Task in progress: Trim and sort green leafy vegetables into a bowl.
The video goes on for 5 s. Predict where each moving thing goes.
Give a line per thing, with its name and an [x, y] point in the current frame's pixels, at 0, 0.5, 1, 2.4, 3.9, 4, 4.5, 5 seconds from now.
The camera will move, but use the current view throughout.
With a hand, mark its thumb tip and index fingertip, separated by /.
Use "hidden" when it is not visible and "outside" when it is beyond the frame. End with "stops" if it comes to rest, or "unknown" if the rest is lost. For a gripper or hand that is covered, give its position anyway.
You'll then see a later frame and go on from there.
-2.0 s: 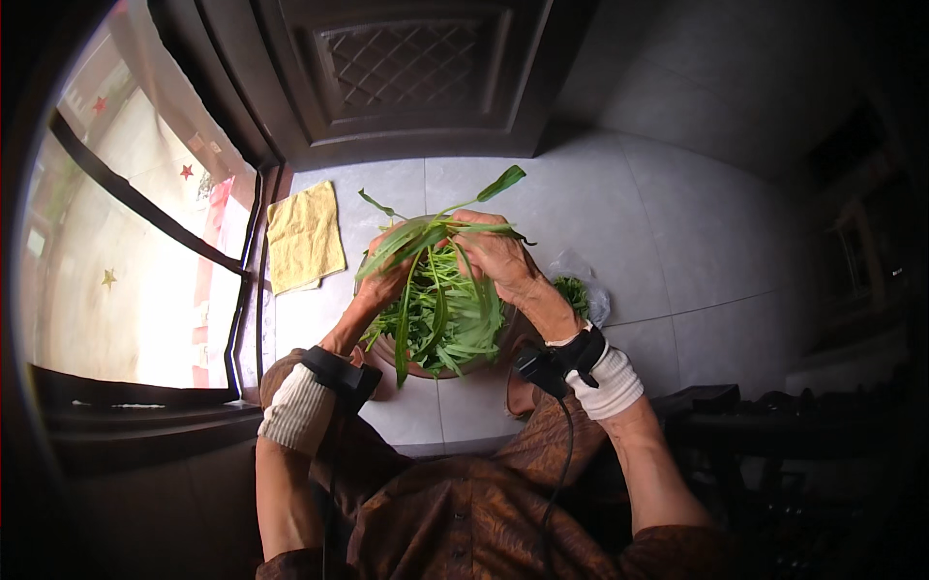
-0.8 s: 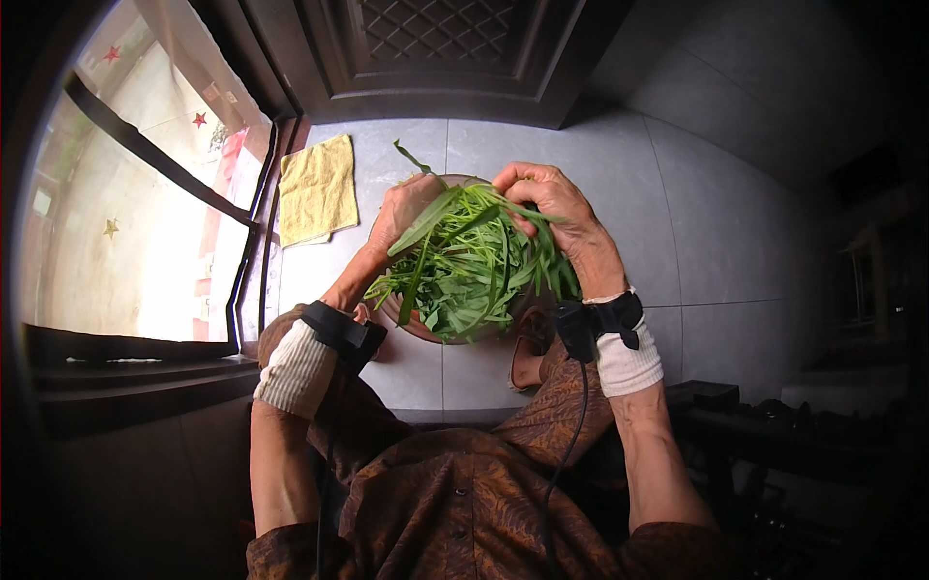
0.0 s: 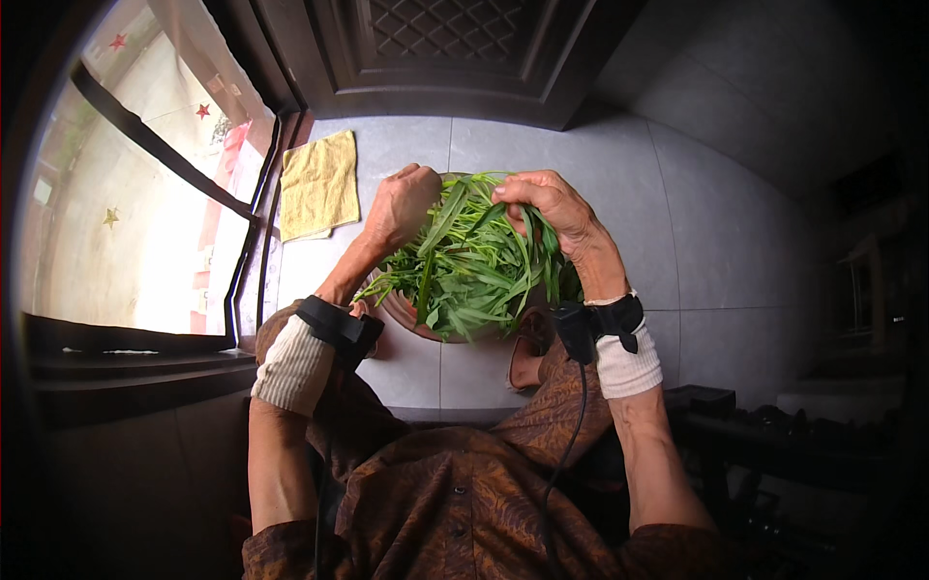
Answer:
handful of plucked green leaves: [541, 244] [536, 235] [527, 235] [588, 220] [577, 220] [582, 225] [574, 217] [596, 214]
bunch of long water spinach stalks: hidden hidden hidden hidden hidden hidden [431, 212] [461, 166]
left hand: [430, 192]/[433, 189] [440, 195]/[438, 192] [430, 196]/[433, 195] [430, 173]/[437, 164] [433, 256]/[433, 250] [436, 257]/[437, 253] [407, 232]/[405, 226] [405, 211]/[400, 211]
right hand: [498, 187]/[497, 201] [517, 189]/[508, 181] [522, 183]/[521, 180] [582, 159]/[574, 150] [551, 158]/[547, 158] [556, 163]/[551, 164] [551, 152]/[543, 153] [590, 148]/[579, 145]

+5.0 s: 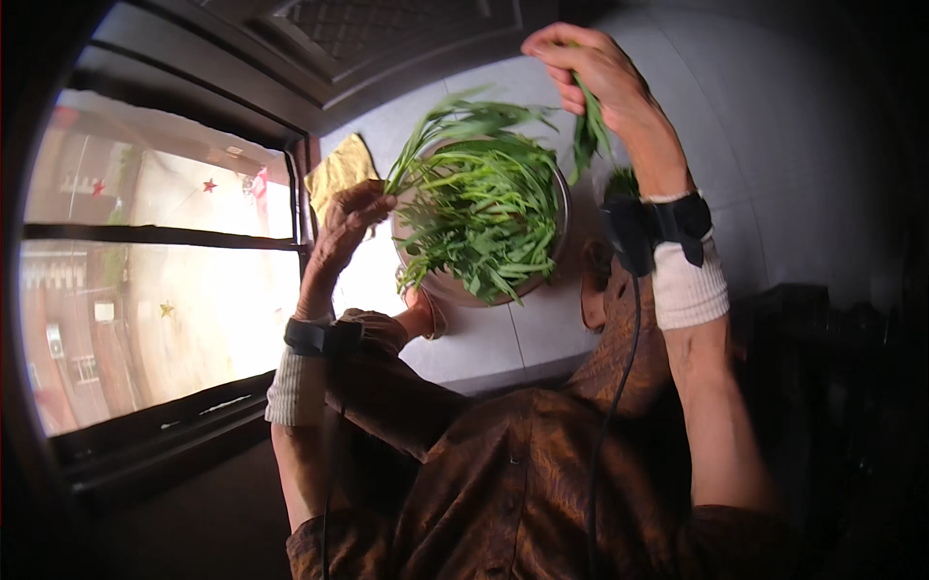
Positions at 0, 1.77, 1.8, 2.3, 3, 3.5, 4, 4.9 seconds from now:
handful of plucked green leaves: [588, 119] [534, 166] [534, 167] [523, 166] [547, 149] [555, 122] [578, 157] [557, 192]
bunch of long water spinach stalks: [436, 128] [456, 153] [456, 153] [439, 143] [458, 143] [479, 151] [472, 159] [468, 171]
left hand: [396, 194]/[397, 195] [444, 177]/[449, 176] [444, 177]/[449, 176] [443, 173]/[444, 176] [452, 184]/[453, 189] [459, 193]/[455, 204] [458, 198]/[453, 205] [442, 198]/[441, 198]
right hand: [541, 49]/[532, 52] [478, 106]/[476, 124] [477, 111]/[477, 128] [476, 132]/[469, 135] [504, 100]/[489, 96] [498, 61]/[501, 57] [515, 93]/[515, 95] [471, 148]/[491, 156]

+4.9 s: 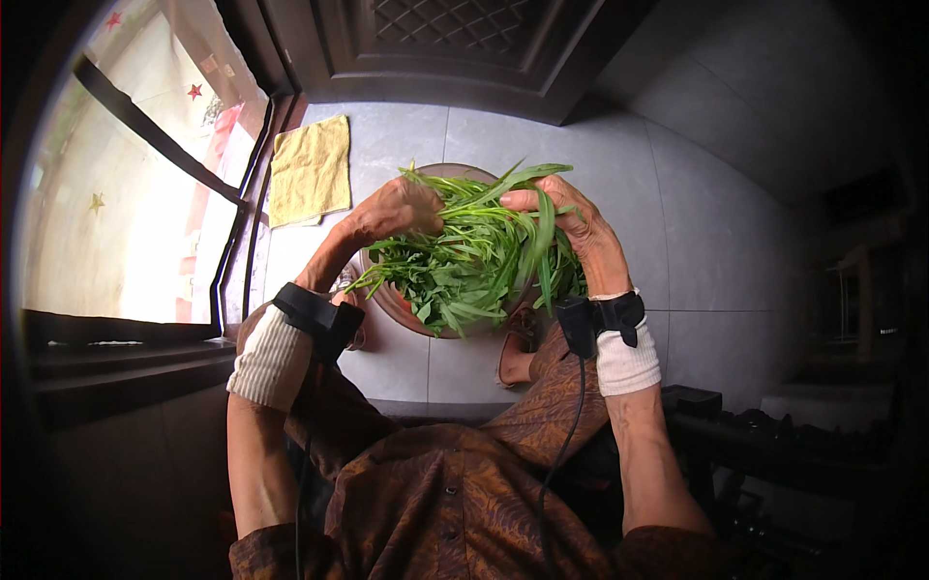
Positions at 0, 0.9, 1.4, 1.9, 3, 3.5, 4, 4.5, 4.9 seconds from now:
handful of plucked green leaves: [559, 258] [531, 257] [544, 257] [571, 196] [528, 260] [541, 228] [515, 210] [540, 212] hidden
bunch of long water spinach stalks: [479, 207] [466, 204] [470, 205] [448, 198] [454, 185] [473, 179] [461, 195] hidden hidden
left hand: [436, 220]/[432, 220] [426, 213]/[423, 216] [445, 208]/[441, 221] [436, 193]/[442, 211] [413, 163]/[424, 178] [419, 220]/[426, 216] [424, 233]/[429, 226] [431, 222]/[434, 216] [393, 231]/[394, 227]
right hand: [506, 192]/[510, 205] [499, 212]/[491, 208] [514, 204]/[502, 210] [551, 157]/[540, 139] [484, 198]/[489, 196] [506, 180]/[508, 179] [480, 158]/[480, 147] [497, 182]/[498, 169] [517, 194]/[537, 163]

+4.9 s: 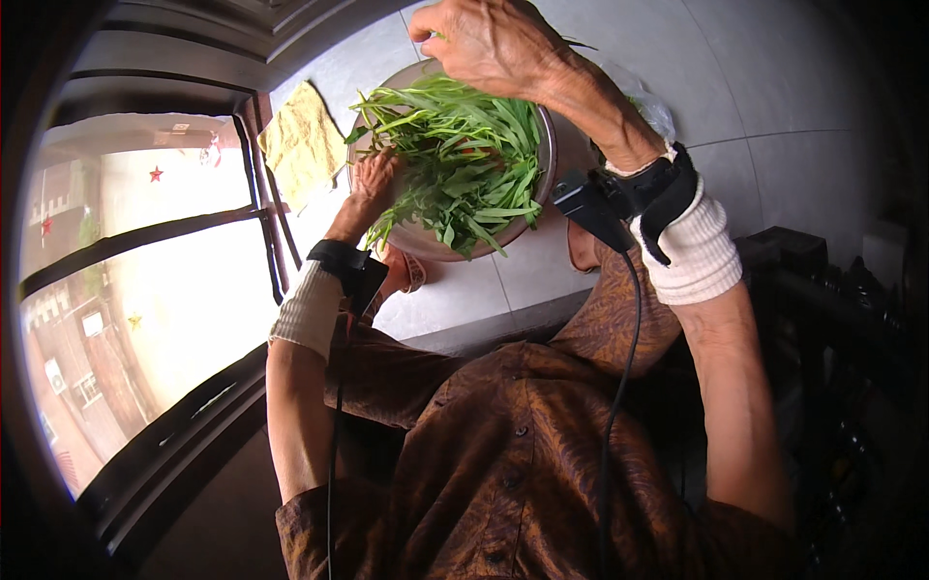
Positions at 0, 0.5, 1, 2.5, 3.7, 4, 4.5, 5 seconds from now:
handful of plucked green leaves: hidden hidden hidden hidden [543, 83] [538, 116] [525, 121] [521, 125]
broad-leaved water spinach sprigs: hidden hidden hidden [399, 165] [375, 131] [389, 124] [387, 126] [396, 136]
left hand: [393, 162]/[393, 157] [365, 169]/[368, 164] [360, 148]/[371, 145] [388, 159]/[383, 158] [349, 160]/[370, 151] [372, 166]/[396, 152] [379, 157]/[391, 145] [388, 159]/[401, 151]
right hand: [456, 74]/[447, 27] [448, 78]/[430, 1] [473, 80]/outside [485, 89]/[472, 0] [458, 42]/[452, 38] [443, 74]/[435, 70] [423, 42]/[453, 68] [451, 40]/[456, 53]

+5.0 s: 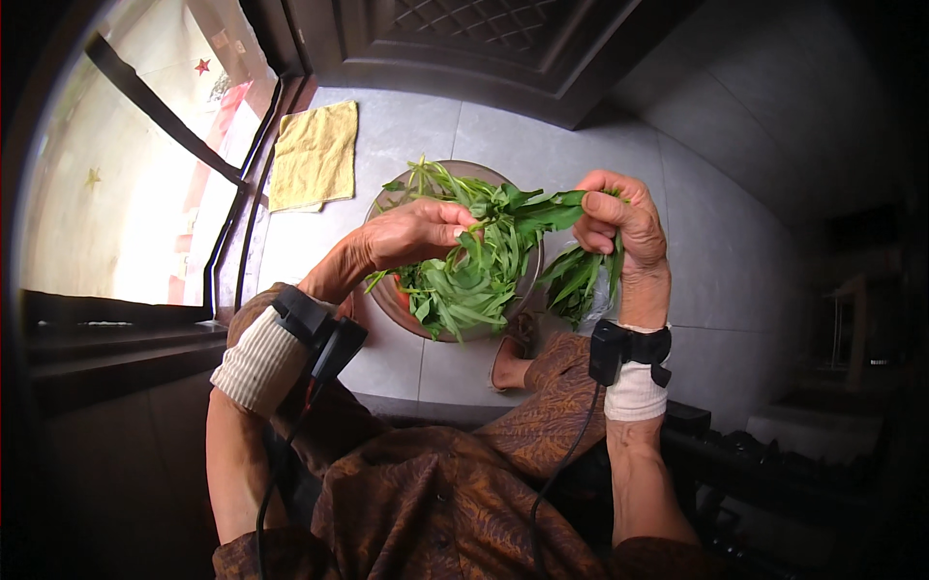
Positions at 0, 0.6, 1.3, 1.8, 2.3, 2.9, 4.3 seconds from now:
handful of plucked green leaves: [591, 265] [587, 260] [572, 276] [581, 278] [592, 262] [555, 256] [543, 265]
broad-leaved water spinach sprigs: [493, 220] [487, 224] [482, 194] [487, 190] [490, 194] [498, 199] [486, 198]
left hand: [463, 230]/[475, 230] [465, 222]/[477, 225] [453, 187]/[465, 194] [454, 191]/[463, 193] [460, 192]/[472, 199] [474, 211]/[481, 213] [466, 208]/[471, 199]
right hand: [586, 193]/[578, 201] [584, 167]/[577, 173] [527, 227]/[519, 227] [541, 237]/[533, 231] [563, 189]/[562, 188] [518, 198]/[521, 195] [502, 224]/[496, 217]

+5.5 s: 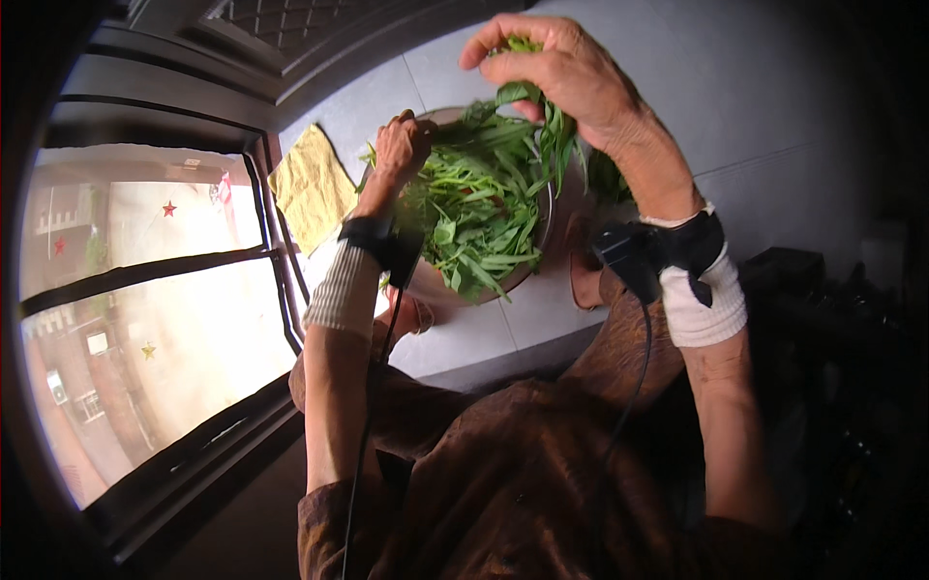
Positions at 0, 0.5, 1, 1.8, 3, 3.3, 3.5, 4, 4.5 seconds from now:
handful of plucked green leaves: [549, 116] [540, 127] [538, 131] [496, 139] [460, 205] [443, 176] [451, 164] [474, 166] [457, 184]
short sprig with wide leaves: hidden hidden [416, 226] [408, 204] [327, 159] [311, 154] [338, 160] [364, 159] [372, 147]
left hand: [430, 128]/[436, 123] [416, 215]/[409, 212] [412, 235]/[408, 233] [403, 233]/[408, 240] [318, 182]/[321, 171] [306, 190]/[317, 172] [321, 198]/[328, 171] [352, 181]/[373, 162] [382, 174]/[388, 148]
right hand: [484, 68]/[467, 63] [485, 50]/[461, 38] [474, 71]/[451, 66] [424, 205]/[429, 190] [406, 252]/[412, 248] [384, 234]/[388, 230] [379, 199]/[380, 193] [408, 134]/[414, 137] [386, 180]/[408, 180]

